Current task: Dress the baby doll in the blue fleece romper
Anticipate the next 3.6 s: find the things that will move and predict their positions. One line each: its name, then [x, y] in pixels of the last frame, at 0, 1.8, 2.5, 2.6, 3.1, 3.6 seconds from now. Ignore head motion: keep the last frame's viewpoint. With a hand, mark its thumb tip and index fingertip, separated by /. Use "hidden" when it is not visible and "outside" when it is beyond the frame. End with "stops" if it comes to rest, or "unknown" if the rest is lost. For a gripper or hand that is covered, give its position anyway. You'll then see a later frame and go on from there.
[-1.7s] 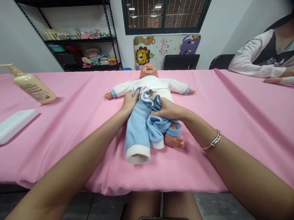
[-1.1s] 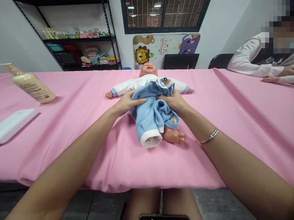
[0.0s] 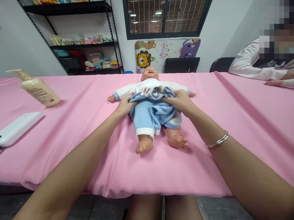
baby doll in white shirt: [151, 85] [152, 92] [151, 89] [151, 89] [151, 85] [150, 86]
blue fleece romper: [153, 111] [180, 127] [160, 118] [159, 117] [159, 117] [164, 114]
left hand: [140, 101]/[140, 101] [181, 122]/[178, 120] [161, 104]/[160, 106] [158, 100]/[156, 101] [158, 96]/[158, 94] [165, 100]/[167, 94]
right hand: [159, 99]/[164, 101] [167, 87]/[170, 78] [157, 91]/[154, 89] [160, 86]/[151, 94] [156, 98]/[153, 97] [165, 91]/[165, 95]

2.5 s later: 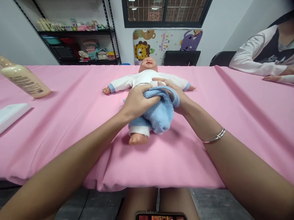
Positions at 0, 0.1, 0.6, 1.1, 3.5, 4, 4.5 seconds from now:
blue fleece romper: [156, 111] [155, 111] [156, 111] [161, 107] [158, 103] [146, 114] [151, 103]
left hand: [159, 96]/[157, 99] [155, 92]/[153, 93] [155, 88]/[156, 87] [163, 92]/[165, 87] [143, 91]/[137, 86] [138, 87]/[137, 87] [136, 89]/[135, 87]
right hand: [155, 82]/[152, 80] [157, 77]/[148, 86] [153, 90]/[150, 90] [163, 83]/[163, 87] unknown

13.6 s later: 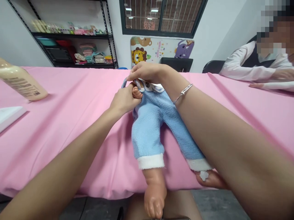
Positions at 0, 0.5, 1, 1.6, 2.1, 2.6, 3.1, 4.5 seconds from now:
left hand: [137, 98]/[137, 95] [108, 81]/[106, 79] unknown
right hand: [126, 83]/[134, 84] [138, 71]/[140, 68] [159, 79]/[163, 82] [171, 97]/[170, 101] [173, 93]/[172, 98] [173, 95]/[177, 95] [175, 94]/[181, 91] [181, 95]/[182, 93]

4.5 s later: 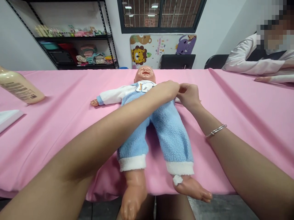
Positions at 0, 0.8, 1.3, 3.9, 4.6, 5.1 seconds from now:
blue fleece romper: hidden [157, 120] [156, 121] [151, 118] stops
right hand: [174, 94]/[175, 93] [186, 100]/[191, 91] unknown

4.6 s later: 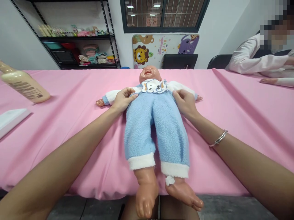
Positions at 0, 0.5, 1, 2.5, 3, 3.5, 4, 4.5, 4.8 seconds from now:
left hand: [138, 96]/[135, 93] [138, 94]/[136, 97] [139, 95]/[136, 97] [138, 93]/[134, 93] [138, 94]/[134, 96] [139, 93]/[135, 98] [140, 92]/[135, 98] [135, 104]/[131, 103] [139, 107]/[138, 99]
right hand: [173, 89]/[175, 96] [169, 93]/[176, 103] [167, 95]/[175, 103] [172, 86]/[177, 94] unknown

